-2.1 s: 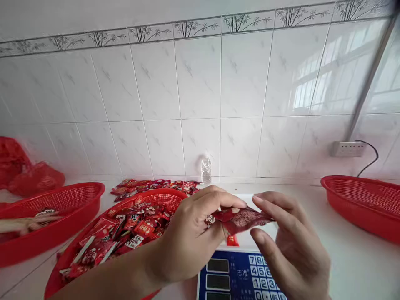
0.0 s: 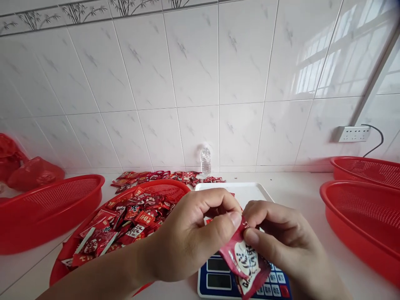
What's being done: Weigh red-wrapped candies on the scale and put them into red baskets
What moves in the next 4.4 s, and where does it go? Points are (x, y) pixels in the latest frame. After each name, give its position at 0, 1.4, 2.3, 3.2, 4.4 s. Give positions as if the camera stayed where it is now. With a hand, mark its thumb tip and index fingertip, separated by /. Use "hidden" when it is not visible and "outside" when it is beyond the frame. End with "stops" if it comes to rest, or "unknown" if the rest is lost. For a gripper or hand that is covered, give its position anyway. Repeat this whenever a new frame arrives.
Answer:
bunch of dark red candy packets: (245, 260) (282, 180) (252, 207) (258, 218) (251, 216)
maroon candy packet: hidden (222, 198) (222, 211) (227, 234) (229, 221)
left hand: (239, 215)/(237, 239) (232, 196)/(232, 196) (239, 219)/(233, 204) (238, 231)/(240, 216) (226, 223)/(228, 199)
right hand: (243, 235)/(250, 245) (291, 172)/(297, 162) (239, 216)/(237, 215) (242, 225)/(244, 234) (241, 214)/(240, 225)

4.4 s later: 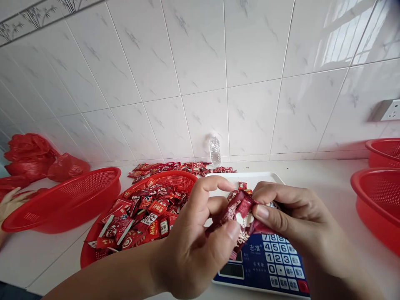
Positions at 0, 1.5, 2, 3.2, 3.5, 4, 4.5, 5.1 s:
bunch of dark red candy packets: (266, 212) (357, 167) (366, 176) (332, 181) (304, 182) (314, 202) (308, 206) (384, 162)
maroon candy packet: hidden (233, 196) (238, 182) (235, 188) (260, 186) (285, 208) (284, 209) hidden
left hand: (235, 222)/(237, 194) (236, 205)/(240, 197) (239, 185)/(242, 175) (238, 192)/(244, 192) (264, 156)/(275, 183) (313, 231)/(305, 241) (322, 237)/(310, 247) (250, 186)/(247, 183)
right hand: (254, 210)/(252, 222) outside/(354, 151) (395, 157)/(365, 185) (366, 156)/(355, 196) (325, 161)/(313, 187) outside/(302, 191) (350, 192)/(306, 206) outside/(396, 166)

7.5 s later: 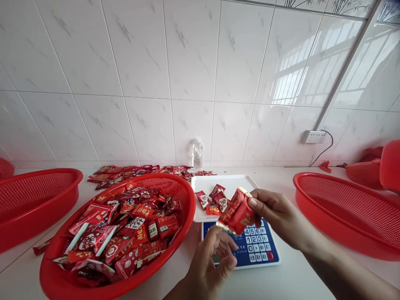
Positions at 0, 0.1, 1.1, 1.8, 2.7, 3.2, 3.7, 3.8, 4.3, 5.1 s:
dark brown candy packet: hidden hidden hidden (214, 193) (214, 193) (214, 195) (237, 198) (240, 200) (246, 210) hidden
left hand: (235, 260)/(234, 237) (234, 251)/(234, 225) (230, 247)/(236, 250) (229, 245)/(235, 251) (231, 247)/(236, 251) (235, 254)/(238, 261) (236, 254)/(239, 263) (237, 254)/(238, 264) (236, 251)/(236, 262) (236, 252)/(238, 259)
right hand: (248, 199)/(249, 216) (249, 206)/(251, 224) (201, 220)/(199, 194) (226, 169)/(227, 174) (258, 183)/(257, 173) (208, 197)/(210, 195) (221, 180)/(225, 184) (225, 185)/(229, 187) (229, 198)/(236, 199) (330, 181)/(332, 188)

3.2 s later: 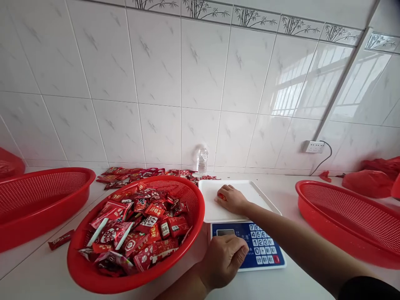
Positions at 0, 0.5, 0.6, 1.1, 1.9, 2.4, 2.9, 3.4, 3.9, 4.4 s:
dark brown candy packet: (222, 197) (243, 201) (246, 203) (252, 212) hidden hidden hidden hidden hidden hidden
handful of red candy packets: hidden hidden hidden hidden hidden hidden (180, 225) (190, 184) (235, 206) (235, 206)
left hand: (246, 249)/(248, 257) (247, 250)/(249, 259) (247, 249)/(249, 260) (247, 247)/(246, 258) (247, 248)/(248, 256) (227, 244)/(230, 250) (188, 226)/(186, 211) (192, 185)/(190, 186) (195, 194)/(193, 192) (192, 211)/(188, 211)
right hand: (216, 199)/(217, 197) (229, 183)/(232, 187) (232, 188)/(236, 190) (236, 200)/(243, 202) (331, 187)/(334, 194) (248, 219)/(242, 211) (214, 274)/(206, 275) (228, 241)/(223, 238) (226, 244)/(219, 240) (224, 242)/(216, 240)

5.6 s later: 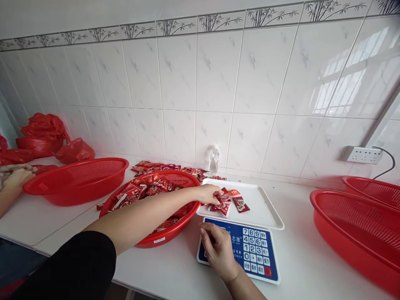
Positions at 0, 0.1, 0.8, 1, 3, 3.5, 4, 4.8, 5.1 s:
handful of red candy packets: (225, 201) (226, 200) (229, 200) (232, 199) (119, 156) (106, 169) hidden hidden hidden
left hand: (219, 206)/(222, 197) (221, 206)/(224, 198) (214, 195)/(220, 192) (237, 202)/(234, 187) (128, 158)/(124, 160) (115, 170)/(107, 168) (160, 174)/(162, 171) (180, 217)/(184, 201) (180, 217)/(187, 203)

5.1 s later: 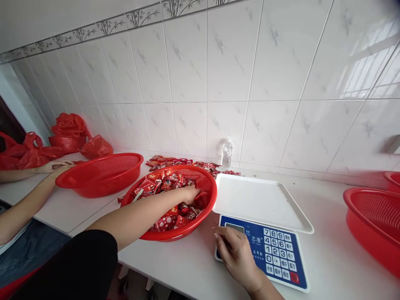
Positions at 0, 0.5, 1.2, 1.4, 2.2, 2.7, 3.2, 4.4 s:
red and white candy packet: hidden hidden (195, 191) (199, 178) (240, 198) stops
small orange-red candy: hidden hidden hidden hidden (226, 207) (226, 207) (228, 206) (234, 201)
small red candy packet: hidden hidden hidden hidden hidden hidden (225, 192) (233, 191)
left hand: (194, 211)/(200, 197) (192, 195)/(197, 193) (194, 195)/(199, 188) (201, 179)/(204, 173) (219, 179)/(221, 177) (201, 195)/(200, 194) (224, 211)/(231, 188) (208, 191)/(208, 191)

